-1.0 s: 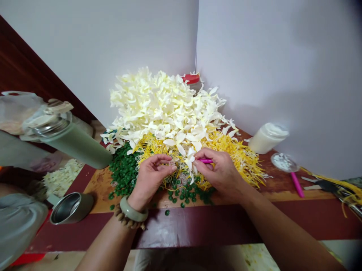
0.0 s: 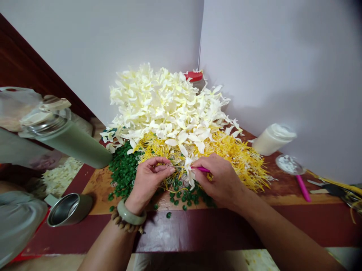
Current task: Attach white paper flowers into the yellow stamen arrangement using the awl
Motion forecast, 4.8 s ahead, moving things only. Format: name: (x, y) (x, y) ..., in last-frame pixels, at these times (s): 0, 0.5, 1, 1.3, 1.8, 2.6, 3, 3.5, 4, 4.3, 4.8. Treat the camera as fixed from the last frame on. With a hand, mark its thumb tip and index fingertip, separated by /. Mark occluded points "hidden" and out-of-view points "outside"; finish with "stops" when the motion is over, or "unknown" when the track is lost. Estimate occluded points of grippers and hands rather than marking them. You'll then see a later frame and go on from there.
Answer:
pink-handled awl: (203, 169) (200, 169) (197, 172) (197, 177) (193, 180) (200, 176) (200, 178) hidden hidden hidden (208, 165)
white paper flower: (189, 168) (185, 167) (182, 169) (183, 171) (180, 173) (184, 171) (186, 176) (197, 155) (203, 156) (197, 161) (192, 163)
white three-lobed paper petal: hidden (180, 141) (180, 141) (180, 141) (180, 141) (180, 141) (180, 141) (180, 141) (182, 147) (173, 153) (169, 153)
left hand: (176, 169)/(171, 163) (172, 163)/(167, 153) (174, 165)/(176, 162) (180, 169)/(185, 165) (176, 166)/(186, 162) (179, 166)/(183, 166) (183, 173)/(184, 174) (184, 159)/(184, 158) (179, 149)/(177, 152) (170, 154)/(169, 154) (167, 154)/(166, 152)
right hand: (197, 170)/(192, 173) (192, 168)/(188, 171) (186, 168)/(185, 171) (187, 172)/(181, 155) (184, 177)/(173, 163) (190, 172)/(177, 160) (190, 175)/(175, 168) (201, 157)/(192, 150) (207, 157)/(198, 148) (200, 161)/(190, 155) (196, 161)/(187, 158)

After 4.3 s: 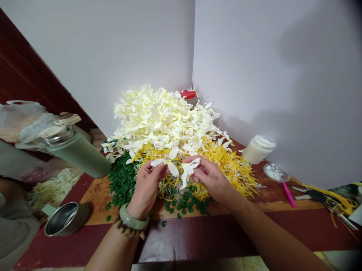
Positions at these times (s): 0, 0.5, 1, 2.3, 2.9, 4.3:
white paper flower: (189, 169) (185, 170) (186, 169) (182, 171) (184, 168) (202, 154)
white three-lobed paper petal: (169, 161) (165, 161) (166, 161) (177, 172) hidden hidden
left hand: (166, 163)/(165, 162) (163, 163)/(162, 161) (164, 163)/(163, 163) (178, 176)/(172, 170) (168, 172)/(167, 163) (197, 154)/(190, 156)
right hand: (191, 168)/(183, 163) (189, 169)/(181, 166) (190, 169)/(182, 169) (186, 170)/(184, 157) (186, 168)/(187, 152) (208, 154)/(205, 150)

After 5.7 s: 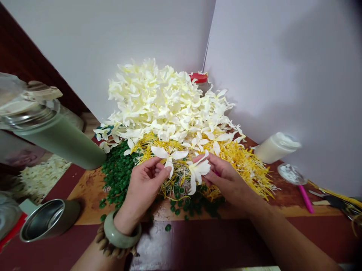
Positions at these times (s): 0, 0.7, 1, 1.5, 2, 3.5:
white paper flower: (198, 170) (197, 170) (197, 170) (197, 170) (192, 174) (195, 179)
white three-lobed paper petal: (169, 157) (172, 157) (173, 158) (174, 160) (180, 171) hidden
left hand: (173, 167)/(167, 167) (174, 168)/(168, 160) (176, 170)/(170, 157) (176, 171)/(171, 157) (185, 176)/(179, 156) (180, 179)/(166, 160)
right hand: (200, 170)/(193, 165) (202, 170)/(208, 178) (201, 170)/(203, 176) (201, 170)/(205, 178) (198, 174)/(196, 178) (193, 176)/(191, 175)

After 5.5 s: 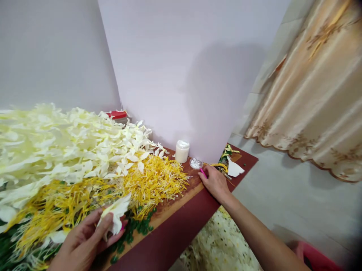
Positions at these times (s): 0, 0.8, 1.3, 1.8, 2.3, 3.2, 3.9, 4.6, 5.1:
white paper flower: (116, 212) (118, 220) (116, 219) (116, 218) (118, 215) (115, 215) (100, 213) (85, 211) (99, 216)
pink-handled glue spatula: (203, 173) (147, 211) (141, 212) (140, 211) (142, 209) (140, 221) (202, 171) (193, 177) (193, 177)
left hand: (116, 216)/(115, 213) (122, 221)/(125, 218) (119, 224)/(122, 215) (119, 223)/(121, 210) (117, 222)/(118, 207) (117, 219)/(118, 207) unknown
right hand: (202, 173)/(203, 173) (150, 215)/(146, 219) (146, 211)/(144, 217) (145, 212)/(143, 215) (149, 212)/(142, 213) (144, 220)/(143, 232) (202, 168)/(204, 170) (194, 169)/(197, 164) (143, 155)/(149, 158)

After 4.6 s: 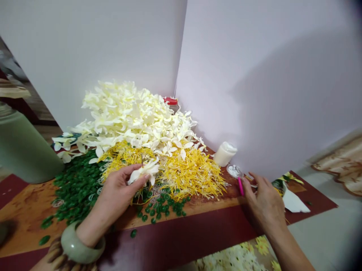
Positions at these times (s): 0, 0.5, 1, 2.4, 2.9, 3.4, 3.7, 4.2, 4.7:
pink-handled awl: hidden hidden hidden (154, 209) (153, 209) (149, 202) (147, 200) (143, 203) hidden
white paper flower: (145, 172) (154, 181) (156, 185) (160, 190) (159, 190) (151, 184) (148, 182) (145, 184) (142, 168)
white three-lobed paper petal: (183, 148) (183, 148) (180, 152) (164, 163) (163, 164) (155, 173) (151, 175) hidden hidden
left hand: (152, 175)/(148, 168) (156, 183)/(157, 177) (159, 186)/(160, 182) (163, 191)/(163, 197) (162, 191)/(162, 197) (156, 184)/(156, 176) (154, 181)/(151, 160) (153, 186)/(153, 181) (140, 168)/(139, 160)
right hand: (242, 178)/(245, 173) (191, 143)/(193, 148) (185, 145)/(184, 148) (167, 161)/(164, 166) (169, 160)/(167, 164) (162, 172)/(157, 176) (161, 176)/(155, 180) (156, 184)/(157, 193) (146, 187)/(146, 185)

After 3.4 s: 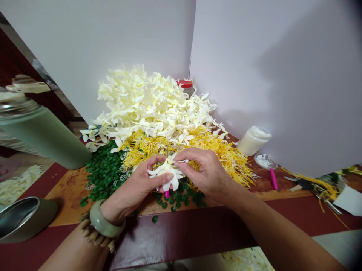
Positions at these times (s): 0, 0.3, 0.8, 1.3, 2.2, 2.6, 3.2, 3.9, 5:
pink-handled awl: (167, 193) (164, 191) (160, 194) hidden hidden hidden (185, 150) hidden (170, 164)
white paper flower: (168, 175) (165, 173) (161, 175) (157, 157) (156, 166) (163, 166) (180, 141) (169, 156) (162, 160)
left hand: (173, 175)/(172, 166) (171, 172)/(166, 149) (170, 177)/(169, 171) (155, 158)/(154, 149) (152, 158)/(156, 156) (158, 160)/(159, 161) (162, 210)/(163, 209) (147, 159)/(144, 153) (136, 154)/(135, 147)
right hand: (179, 163)/(173, 167) (178, 166)/(172, 171) (173, 175)/(174, 184) (162, 178)/(163, 175) (162, 174)/(155, 175) (164, 172)/(156, 174) (187, 147)/(185, 154) (178, 159)/(180, 169) (171, 166)/(179, 179)

